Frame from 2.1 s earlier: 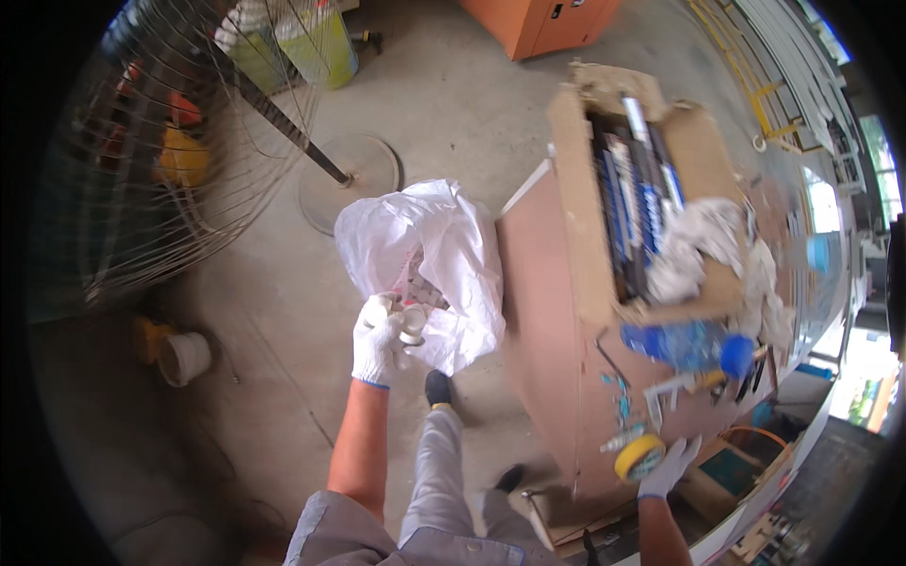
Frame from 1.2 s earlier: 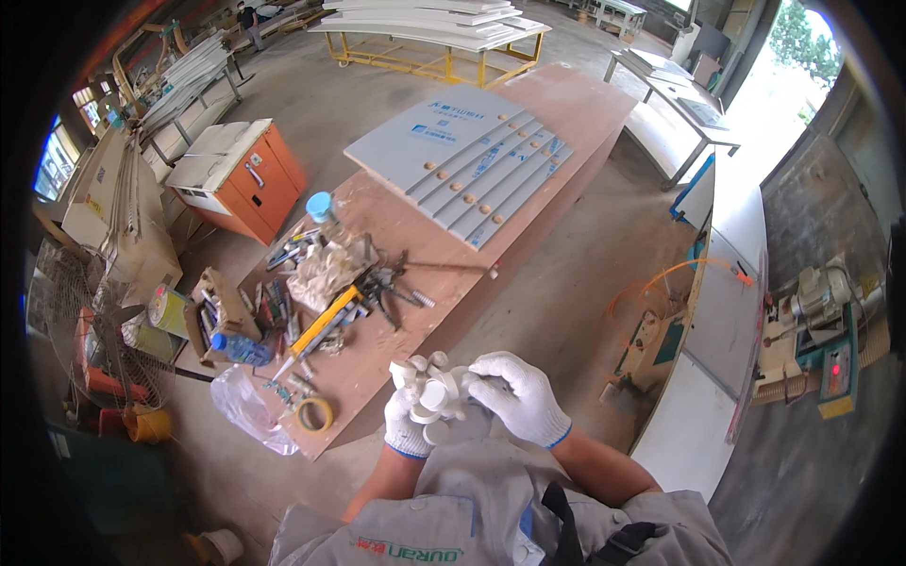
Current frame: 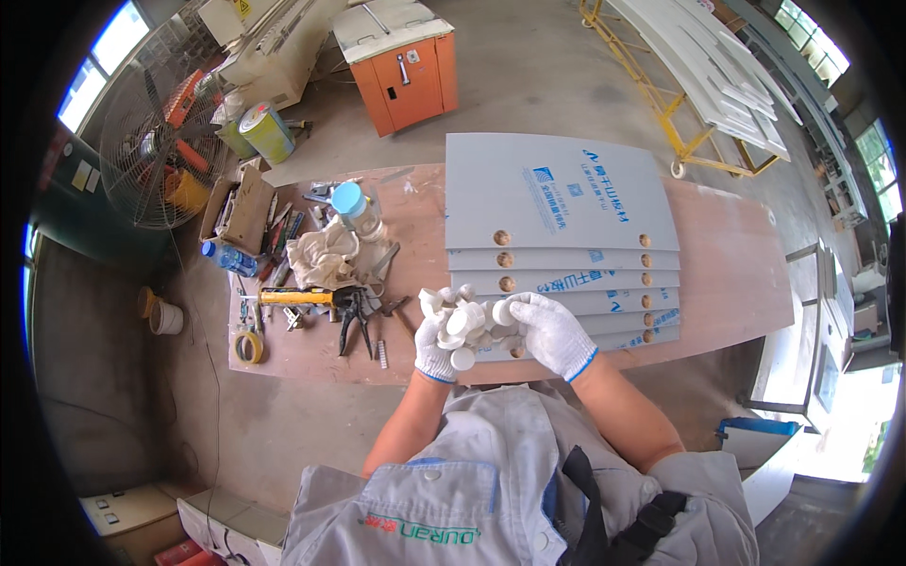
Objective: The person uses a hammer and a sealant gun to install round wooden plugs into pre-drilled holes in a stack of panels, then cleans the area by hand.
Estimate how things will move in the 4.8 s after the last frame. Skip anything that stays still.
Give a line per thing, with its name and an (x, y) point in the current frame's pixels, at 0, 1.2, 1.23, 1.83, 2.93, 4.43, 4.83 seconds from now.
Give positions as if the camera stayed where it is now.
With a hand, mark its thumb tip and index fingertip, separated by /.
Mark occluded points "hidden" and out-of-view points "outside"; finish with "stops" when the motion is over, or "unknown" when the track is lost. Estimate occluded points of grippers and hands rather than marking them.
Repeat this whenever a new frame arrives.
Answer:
bunch of white plastic caps: (466, 324) (376, 305) (378, 306) (374, 321) (386, 331) (300, 367) (324, 369)
round white plastic cap: (503, 313) (522, 347) stops
round white plastic cap: hidden (424, 305) (424, 305) (430, 308) (509, 324) (518, 331) (518, 331)
round white plastic cap: hidden hidden hidden hidden hidden (398, 328) (479, 305)
left hand: (438, 311)/(446, 296) (359, 297)/(374, 282) (361, 298)/(375, 283) (361, 318)/(374, 300) (368, 323)/(382, 308) (279, 371)/(286, 349) (302, 373)/(314, 345)
right hand: (517, 304)/(504, 306) (519, 366)/(522, 362) (519, 367)/(522, 364) (438, 334)/(440, 331) (516, 325)/(515, 324) (407, 343)/(407, 342) (483, 316)/(475, 311)

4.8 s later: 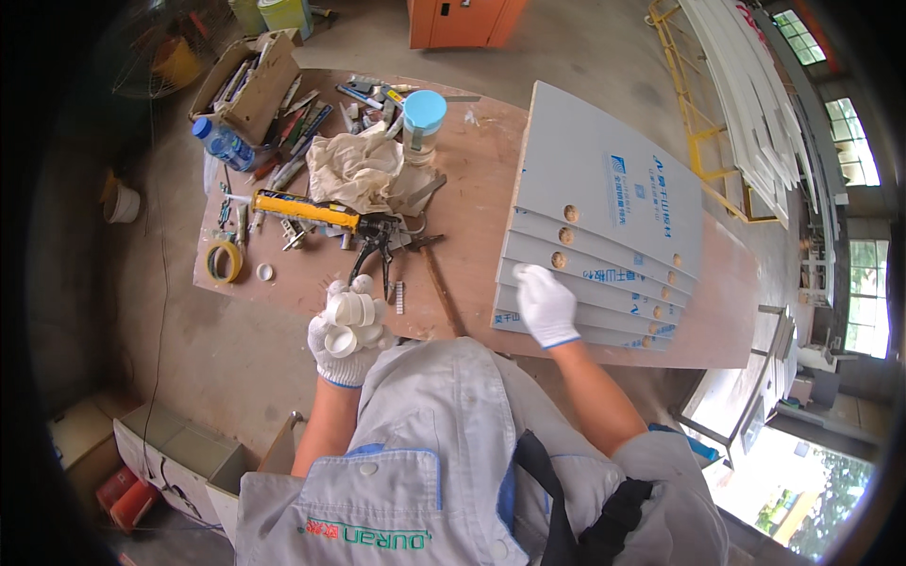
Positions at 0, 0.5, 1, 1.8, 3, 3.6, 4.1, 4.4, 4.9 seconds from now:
bunch of white plastic caps: (350, 320) (416, 287) (456, 295) (454, 299) (444, 296) (446, 299) (412, 312) (423, 309) (428, 313)
round white plastic cap: (521, 272) (552, 284) stops
round white plastic cap: hidden hidden hidden (512, 346) (512, 346) (512, 346) (498, 339) (512, 318) (522, 312)
left hand: (318, 321)/(339, 286) (397, 278)/(412, 260) (450, 278)/(469, 263) (447, 278)/(459, 274) (432, 276)/(444, 269) (435, 279)/(448, 274) (402, 291)/(411, 286) (414, 287)/(423, 280) (420, 295)/(430, 289)
right hand: (523, 285)/(518, 278) (548, 301)/(549, 294) (494, 298)/(487, 264) (555, 264)/(562, 260) (565, 235)/(570, 243) (558, 227)/(566, 236) (488, 343)/(496, 344) (510, 323)/(512, 318) (519, 317)/(519, 312)

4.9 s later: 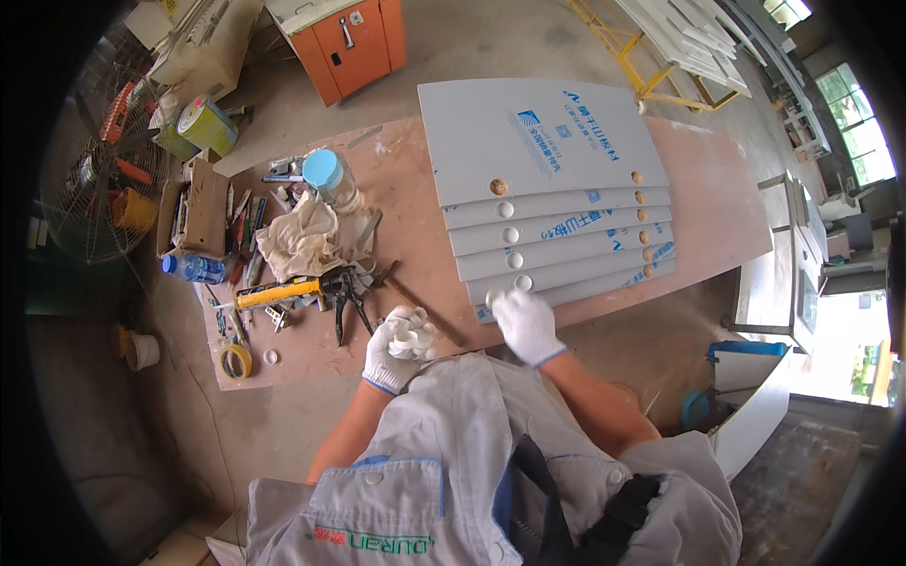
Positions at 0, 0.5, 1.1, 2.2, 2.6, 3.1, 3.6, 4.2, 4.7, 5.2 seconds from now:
bunch of white plastic caps: (409, 335) (414, 334) (518, 285) (621, 291) (622, 287) (621, 301) (628, 286) (611, 268) (610, 267) (604, 265)
round white plastic cap: (495, 299) (501, 185) stops
round white plastic cap: hidden hidden hidden (630, 278) (637, 276) (648, 273) stops
round white plastic cap: hidden hidden hidden hidden hidden (652, 294) (637, 258) (647, 255) (658, 253) (658, 253)
round white plastic cap: hidden hidden hidden hidden hidden hidden hidden (643, 261) (643, 239) (647, 238)
left hand: (394, 323)/(403, 314) (393, 321)/(404, 313) (517, 263)/(524, 259) (613, 277)/(616, 273) (620, 271)/(624, 268) (618, 281)/(625, 279) (623, 270)/(633, 270) (605, 253)/(612, 251) (604, 256)/(611, 252) (600, 247)/(602, 246)
right hand: (501, 304)/(500, 300) (508, 201)/(507, 197) (546, 291)/(546, 284) (627, 301)/(629, 279) (642, 297)/(640, 282) (646, 295)/(640, 286) (639, 255)/(640, 258) (631, 270)/(629, 266) (639, 238)/(639, 241) (630, 238)/(632, 240)

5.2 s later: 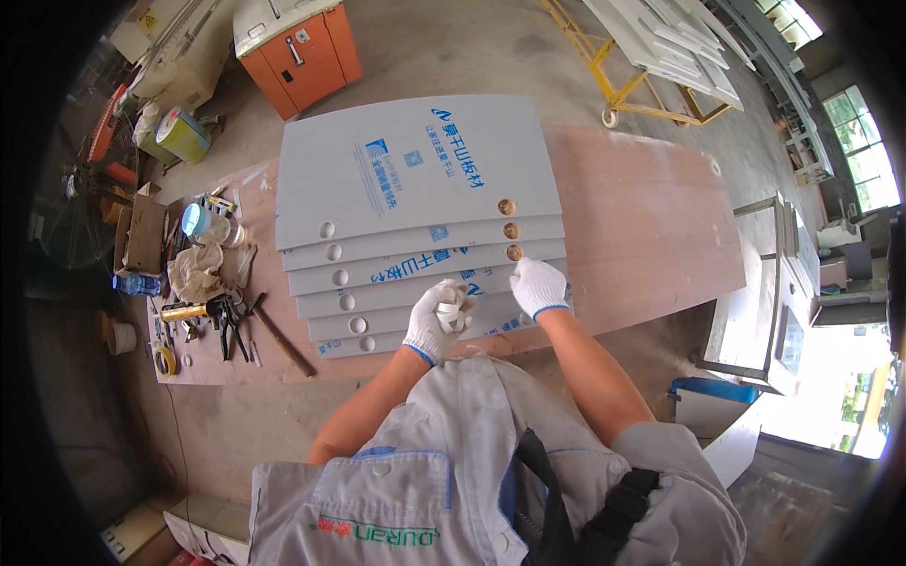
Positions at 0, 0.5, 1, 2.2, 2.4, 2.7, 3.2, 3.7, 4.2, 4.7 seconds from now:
bunch of white plastic caps: (453, 310) (467, 318) (470, 312) (476, 306) (476, 314) (475, 307) (463, 304) (452, 310) (455, 302) (443, 313)
round white plastic cap: hidden hidden hidden hidden hidden hidden hidden hidden (463, 278) (514, 231)
left hand: (447, 290)/(455, 288) (468, 294)/(470, 291) (464, 284)/(472, 286) (480, 309)/(475, 288) (486, 313)/(482, 291) (466, 290)/(478, 286) (447, 280)/(471, 282) (436, 285)/(458, 287) (447, 284)/(462, 281) (435, 295)/(452, 292)
right hand: (510, 276)/(516, 277) (462, 329)/(471, 322) (467, 318)/(474, 310) (471, 320)/(477, 309) (476, 313)/(484, 306) (475, 317)/(480, 304) (516, 262)/(517, 263) (516, 250)/(530, 256) (473, 275)/(476, 268) (515, 228)/(528, 231)

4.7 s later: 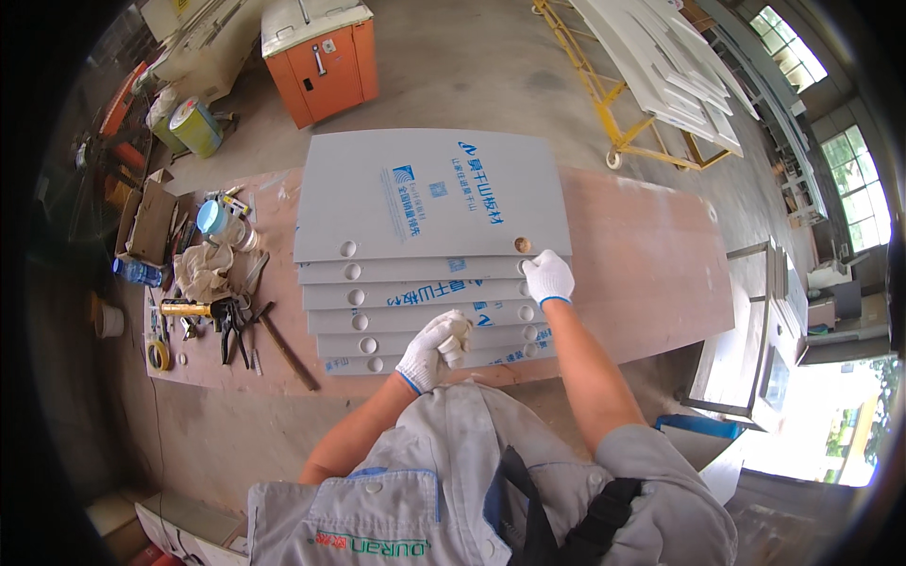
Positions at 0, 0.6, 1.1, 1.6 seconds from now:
round white plastic cap: hidden (468, 316) (479, 321) (522, 251)
left hand: (448, 322)/(463, 321) (456, 319)/(472, 314) (482, 339)/(481, 316) (455, 319)/(455, 311)
right hand: (524, 264)/(536, 267) (470, 328)/(469, 308) (479, 333)/(485, 327) (525, 253)/(521, 250)

